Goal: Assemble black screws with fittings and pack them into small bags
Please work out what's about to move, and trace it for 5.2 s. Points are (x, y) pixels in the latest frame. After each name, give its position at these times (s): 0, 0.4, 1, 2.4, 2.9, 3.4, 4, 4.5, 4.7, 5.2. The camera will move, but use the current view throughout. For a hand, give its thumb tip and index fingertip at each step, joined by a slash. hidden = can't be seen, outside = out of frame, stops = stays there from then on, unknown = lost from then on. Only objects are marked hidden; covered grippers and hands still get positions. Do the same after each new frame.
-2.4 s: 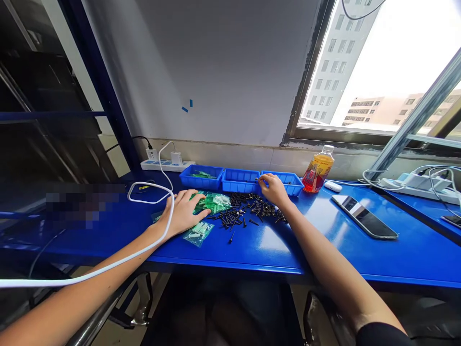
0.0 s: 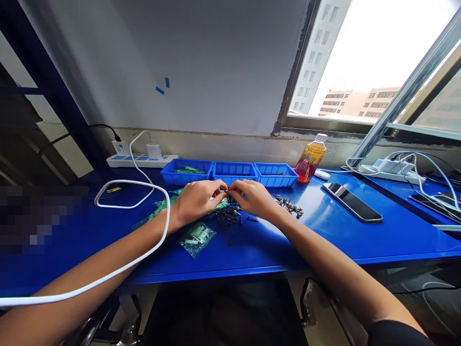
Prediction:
black screw: hidden hidden hidden hidden hidden (235, 204) (232, 199) (229, 192) (232, 188) (231, 186)
small metal fitting: hidden hidden hidden hidden hidden (230, 204) (229, 198) (227, 191) (229, 187) (229, 185)
left hand: (225, 195)/(226, 191) (224, 192)/(222, 196) (225, 190)/(222, 191) (226, 205)/(228, 206) (234, 211)/(233, 211) (227, 208)/(230, 204) (228, 200)/(230, 201) (228, 190)/(229, 191) (228, 187)/(230, 188) (230, 186)/(229, 187)
right hand: (228, 193)/(228, 195) (231, 194)/(230, 193) (232, 189)/(230, 192) (240, 199)/(234, 199) (241, 209)/(236, 208) (239, 206)/(235, 207) (232, 205)/(230, 206) (231, 194)/(230, 198) (233, 189)/(230, 190) (231, 189)/(230, 191)

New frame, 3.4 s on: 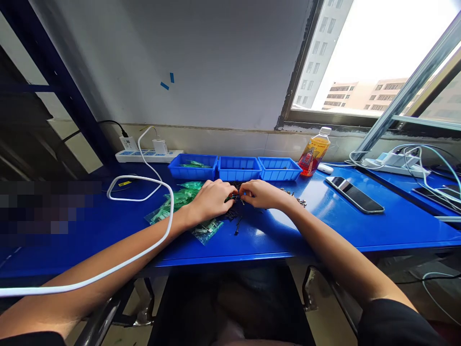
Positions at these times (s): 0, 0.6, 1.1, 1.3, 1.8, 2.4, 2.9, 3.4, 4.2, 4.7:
black screw: (240, 196) (237, 191) (235, 184) stops
small metal fitting: (235, 196) (235, 190) (233, 183) (235, 179) (235, 177) (233, 177) stops
left hand: (233, 199)/(235, 197) (233, 192)/(235, 193) (234, 182)/(235, 184) (235, 179)/(235, 180) (236, 178)/(235, 179) (233, 178)/(233, 178) (232, 180)/(236, 177) (233, 180)/(236, 179) (232, 183)/(233, 187) (232, 182)/(236, 181)
right hand: (244, 198)/(240, 199) (237, 197)/(235, 198) (237, 186)/(236, 190) (239, 181)/(236, 183) (237, 181)/(236, 182) (236, 181)/(233, 183) (236, 180)/(236, 184) (236, 180)/(234, 185) (234, 183)/(234, 189) (234, 183)/(235, 189)

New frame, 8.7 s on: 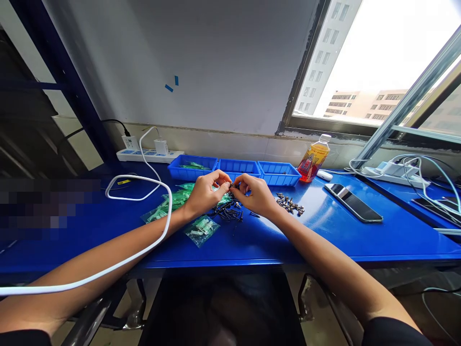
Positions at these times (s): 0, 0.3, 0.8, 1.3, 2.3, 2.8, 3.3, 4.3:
black screw: (232, 185) (230, 185) (230, 187) (230, 186) (231, 186) (222, 227) (227, 212) (235, 187)
left hand: (230, 183)/(230, 185) (228, 182)/(229, 184) (227, 181)/(230, 186) (228, 183)/(230, 185) (229, 185)/(227, 189) (225, 188)/(225, 189) (223, 190)/(226, 191) (228, 193)/(233, 194)
right hand: (230, 189)/(233, 188) (230, 189)/(230, 190) (229, 191)/(231, 192) (231, 189)/(233, 191) (232, 190)/(231, 186) (229, 201)/(228, 203) (224, 223)/(221, 225) (243, 188)/(234, 190)

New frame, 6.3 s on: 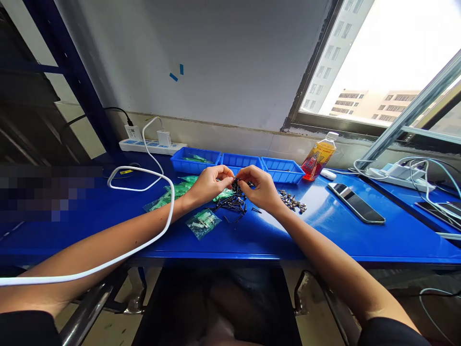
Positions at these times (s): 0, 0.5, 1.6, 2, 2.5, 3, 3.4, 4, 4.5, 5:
right hand: (241, 182)/(236, 180) (233, 181)/(235, 180) (237, 180)/(236, 182) (236, 181)/(235, 182) (237, 180)/(236, 179) (241, 180)/(238, 179) (237, 184)/(244, 175) (237, 184)/(243, 176) stops

